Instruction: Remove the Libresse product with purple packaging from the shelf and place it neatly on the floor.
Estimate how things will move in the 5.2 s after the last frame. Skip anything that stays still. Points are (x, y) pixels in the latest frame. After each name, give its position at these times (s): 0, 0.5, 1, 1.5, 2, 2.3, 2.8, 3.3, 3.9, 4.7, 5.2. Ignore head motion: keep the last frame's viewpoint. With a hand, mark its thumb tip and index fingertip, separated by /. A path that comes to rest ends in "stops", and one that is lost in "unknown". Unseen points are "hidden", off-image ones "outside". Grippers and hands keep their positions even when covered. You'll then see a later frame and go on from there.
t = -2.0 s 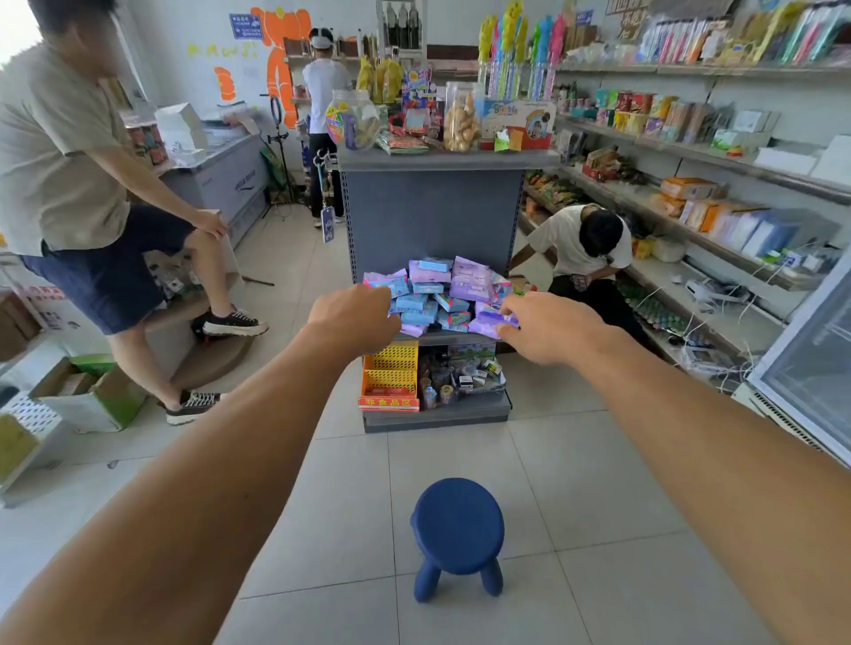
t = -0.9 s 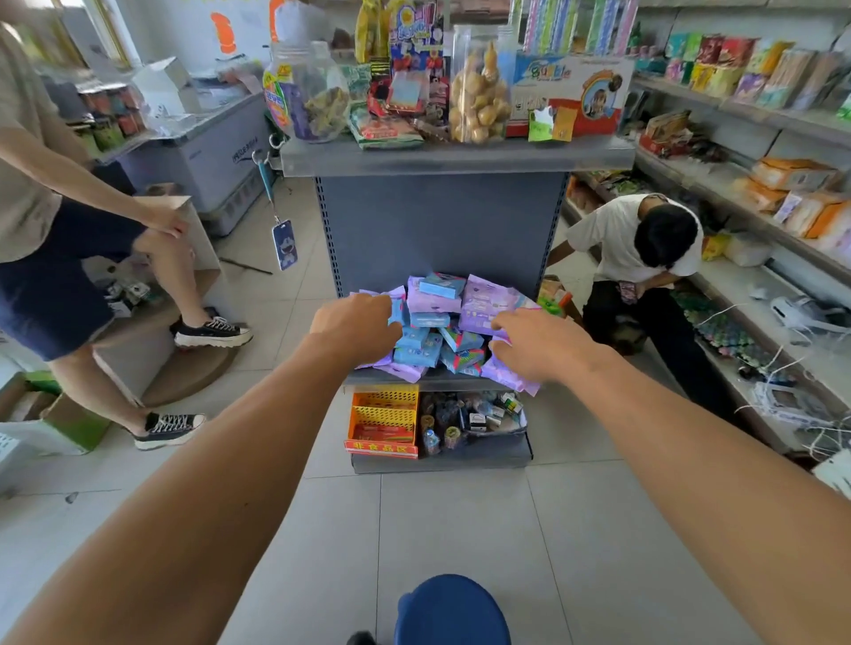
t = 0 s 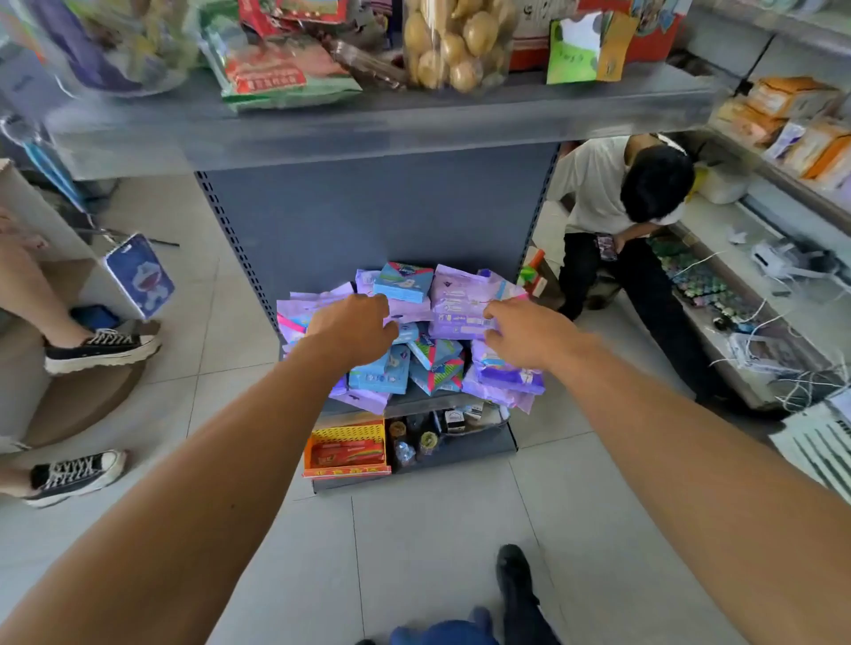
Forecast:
purple Libresse pack: (505, 370) (505, 370) (505, 370) (512, 366) (529, 378) (556, 386) (641, 436) (672, 493) (660, 501) (650, 453) (650, 453)
purple Libresse pack: (461, 302) (461, 302) (461, 302) (461, 302) (461, 302) (461, 302) (461, 302) (461, 302) (461, 302) (461, 302) (499, 333)
left hand: (392, 318)/(381, 311) (497, 307)/(483, 306) (498, 348)/(485, 351) (506, 360)/(493, 359) (523, 372)/(511, 362) (548, 379)/(540, 366) (636, 422)/(627, 407) (668, 475)/(661, 466) (646, 483)/(642, 470) (575, 357)/(576, 352) (489, 340)/(470, 328)
right hand: (487, 330)/(489, 314) (557, 326)/(553, 317) (532, 352)/(534, 341) (535, 359)/(540, 366) (551, 378)/(559, 375) (576, 388)/(586, 387) (661, 443)/(672, 451) (686, 506)/(695, 514) (666, 517)/(675, 525) (581, 365)/(582, 358) (517, 332)/(526, 321)

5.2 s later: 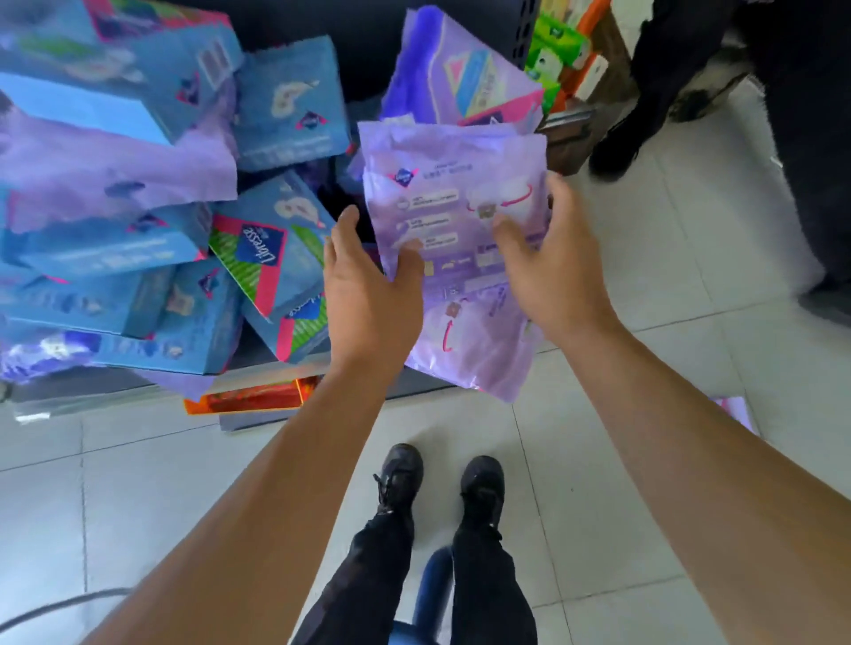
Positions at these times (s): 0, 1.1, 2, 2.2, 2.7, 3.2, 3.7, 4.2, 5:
purple Libresse pack: (455, 213) (808, 460) (817, 468) (791, 452) (744, 442) (728, 421) stops
purple Libresse pack: (472, 339) (472, 339) (472, 339) (472, 339) (472, 339) (472, 339) (472, 339) (472, 339) (475, 291)
left hand: (411, 245)/(365, 208) (800, 395)/(784, 348) (826, 441)/(810, 419) (791, 426)/(778, 407) (730, 416)/(724, 393) outside (750, 300)/(738, 282) (369, 348)/(362, 331) (395, 387)/(396, 323)
right hand: (495, 217)/(528, 178) outside outside/(846, 504) (814, 472)/(820, 487) (760, 467)/(760, 481) outside (802, 316)/(790, 271) (438, 327)/(435, 282) (452, 360)/(425, 313)

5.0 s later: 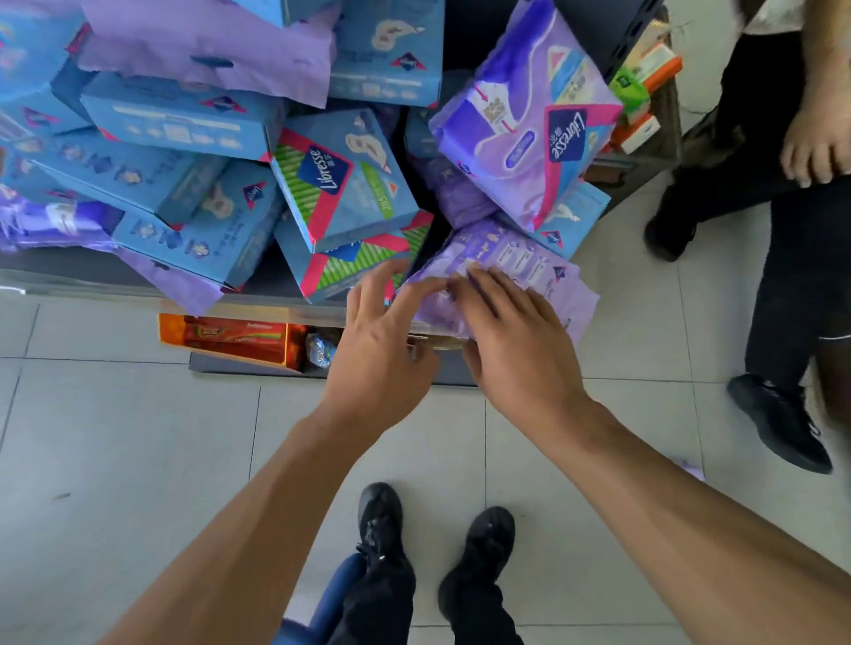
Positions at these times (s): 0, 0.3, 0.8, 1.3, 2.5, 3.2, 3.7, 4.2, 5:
purple Libresse pack: (690, 471) (690, 471) hidden hidden (671, 498) (638, 502) stops
purple Libresse pack: (512, 279) (521, 313) (769, 385) (832, 551) (703, 604) (689, 572) stops
left hand: (417, 346)/(437, 283) (529, 339)/(525, 270) (770, 376)/(742, 362) (840, 540)/(805, 484) (698, 496)/(691, 462) (732, 500)/(725, 483) outside (757, 353)/(735, 322) (459, 200)/(453, 175)
right hand: (477, 338)/(463, 284) (561, 321)/(549, 283) (839, 429)/(837, 408) outside (705, 624)/(704, 635) (759, 602)/(759, 597) outside (817, 386)/(813, 338) (540, 202)/(530, 134)

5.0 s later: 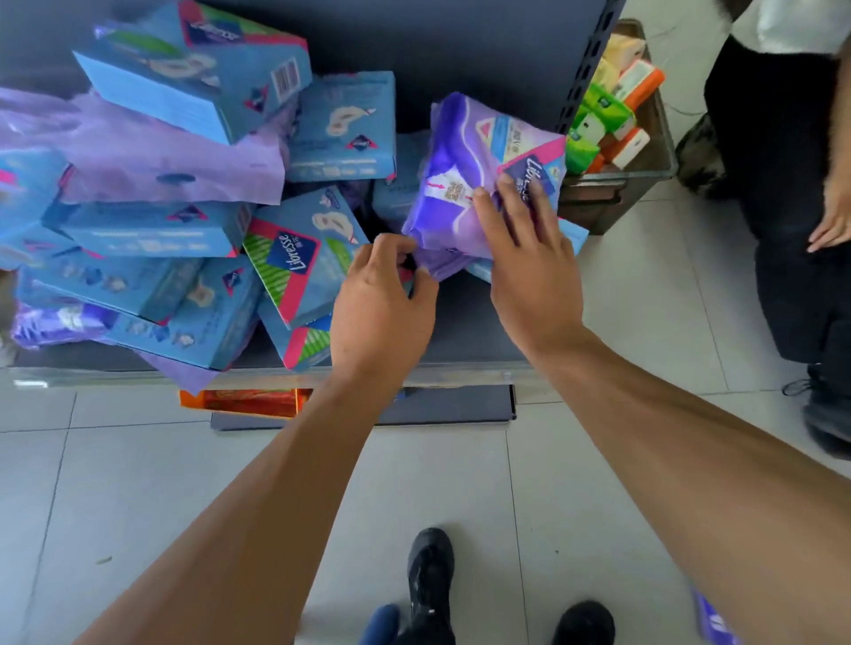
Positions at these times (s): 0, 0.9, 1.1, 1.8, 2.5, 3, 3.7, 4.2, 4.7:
purple Libresse pack: (715, 618) (715, 618) (715, 618) (715, 618) (742, 532) (756, 527) stops
purple Libresse pack: (489, 180) outside outside outside (744, 608) (744, 617) stops
left hand: (421, 266)/(414, 243) (846, 492)/(811, 462) outside outside (740, 542)/(736, 496) (784, 562)/(784, 529) outside (684, 423)/(653, 379) (428, 332)/(412, 297)
right hand: (509, 252)/(488, 191) outside outside outside (767, 641)/outside outside outside (763, 465)/(764, 409) (443, 266)/(458, 276)

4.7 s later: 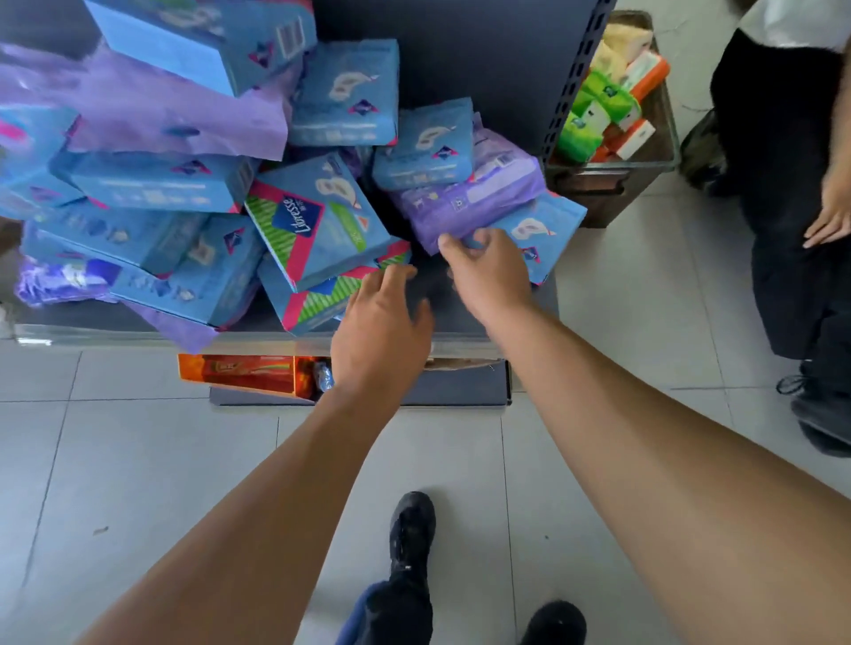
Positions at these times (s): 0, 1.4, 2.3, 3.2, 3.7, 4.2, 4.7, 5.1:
purple Libresse pack: (473, 193) (582, 328) outside (644, 522) (641, 517) (633, 515) (623, 512) (623, 512)
left hand: (422, 296)/(408, 263) (615, 301)/(595, 298) outside/(847, 527) (650, 504)/(645, 481) (642, 495)/(638, 478) (638, 490)/(631, 474) (663, 501)/(659, 481) (775, 486)/(764, 464)
right hand: (439, 233)/(455, 246) (661, 435)/(650, 405) outside (654, 543)/(645, 551) (654, 538)/(649, 550) (653, 536)/(647, 546) (683, 554)/(689, 562) (792, 547)/(797, 529)

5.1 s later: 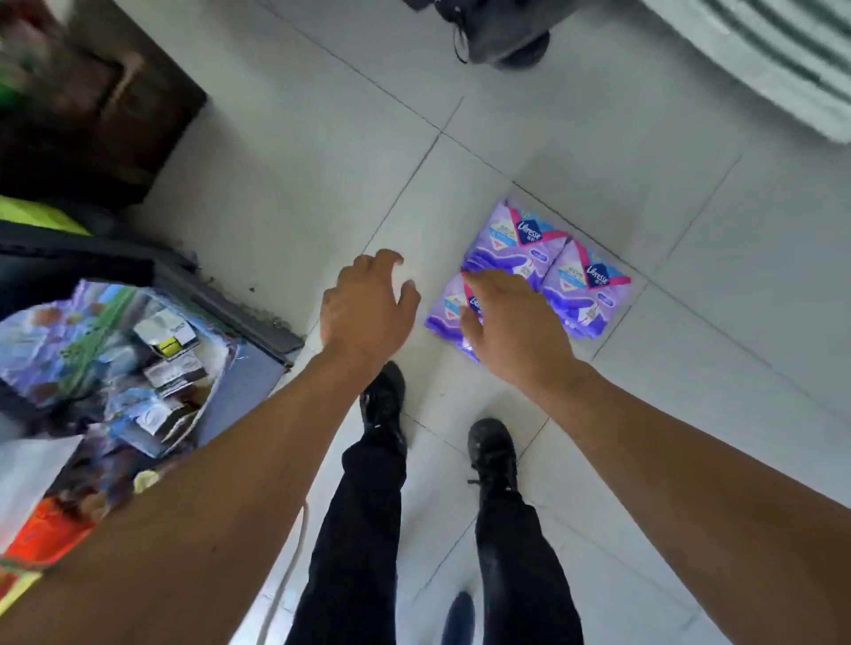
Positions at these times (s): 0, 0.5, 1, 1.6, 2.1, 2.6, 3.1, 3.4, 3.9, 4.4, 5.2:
purple Libresse pack: outside outside outside outside outside outside outside outside outside (479, 317) (481, 309)
left hand: (407, 279)/(397, 257) outside outside outside outside outside unknown
right hand: (466, 310)/(469, 279) (57, 485)/(24, 426) outside outside outside outside outside unknown

